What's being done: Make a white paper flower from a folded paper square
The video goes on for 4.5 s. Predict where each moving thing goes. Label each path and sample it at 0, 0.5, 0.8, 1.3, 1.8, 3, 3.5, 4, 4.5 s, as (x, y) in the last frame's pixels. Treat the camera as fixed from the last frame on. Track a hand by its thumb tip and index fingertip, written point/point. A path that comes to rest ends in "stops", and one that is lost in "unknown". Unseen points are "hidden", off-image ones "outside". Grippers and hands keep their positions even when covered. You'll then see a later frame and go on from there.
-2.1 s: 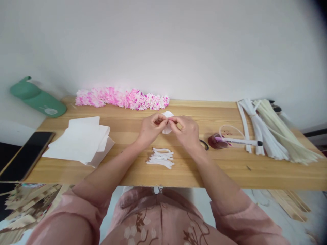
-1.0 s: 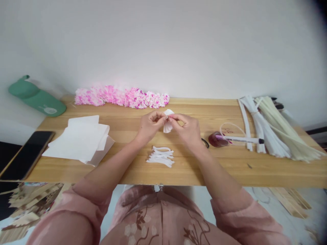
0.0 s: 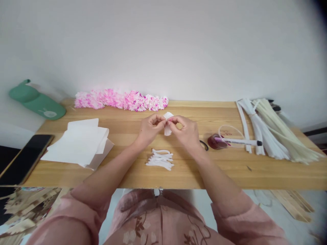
right hand: (170, 123)/(167, 123) (170, 122)/(166, 122) (170, 121)/(167, 123) (170, 122)/(167, 123) (170, 122)/(166, 122) (170, 122)/(167, 123) (170, 122)/(167, 122) (171, 121)/(169, 122) (173, 118)/(172, 118)

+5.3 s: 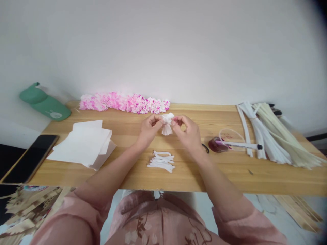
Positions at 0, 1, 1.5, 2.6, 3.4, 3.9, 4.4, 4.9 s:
left hand: (165, 121)/(162, 123) (167, 121)/(165, 123) (168, 124)/(167, 125) (166, 120)/(164, 122) (168, 123)/(167, 125) (165, 121)/(163, 124) (167, 124)/(167, 128) (167, 123)/(165, 125)

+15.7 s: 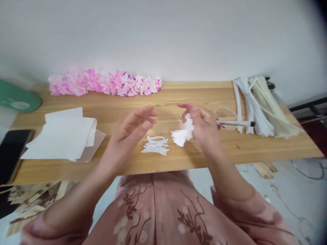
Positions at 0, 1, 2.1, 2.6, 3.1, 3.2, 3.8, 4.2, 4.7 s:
white folded paper flower: (184, 132) (157, 104) (158, 103) (159, 102) (155, 104) (156, 105) (154, 106) (159, 109) (153, 105)
left hand: (151, 121)/(155, 112) (156, 109)/(150, 108) (155, 109)/(153, 114) (155, 111)/(157, 111) (153, 109)/(154, 112) (154, 110)/(155, 113) (153, 108)/(154, 115) (155, 111)/(156, 118) (147, 101)/(149, 110)
right hand: (189, 103)/(177, 104) (176, 95)/(164, 94) (159, 111)/(164, 104) (164, 106)/(164, 105) (159, 111)/(160, 108) (158, 111)/(161, 107) (159, 111)/(159, 109) (162, 107)/(162, 110) (162, 108)/(159, 104)

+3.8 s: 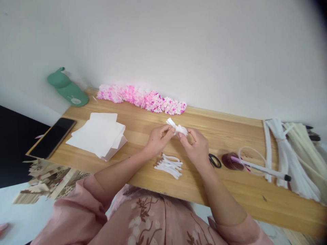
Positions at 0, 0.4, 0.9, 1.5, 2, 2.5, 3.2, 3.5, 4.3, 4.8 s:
left hand: (175, 129)/(174, 136) (177, 132)/(176, 139) (172, 122)/(171, 130) (177, 129)/(172, 125) (179, 135)/(173, 131) (175, 132)/(174, 135) (176, 132)/(174, 135) (176, 134)/(176, 137) (177, 132)/(173, 137) (176, 132)/(175, 129)
right hand: (180, 133)/(180, 131) (184, 131)/(183, 133) (184, 132)/(181, 127) (184, 134)/(181, 127) (181, 135)/(180, 128) (185, 133)/(181, 129) (183, 134)/(189, 127) (186, 132)/(188, 123) (184, 133)/(183, 130) (184, 133)/(181, 129)

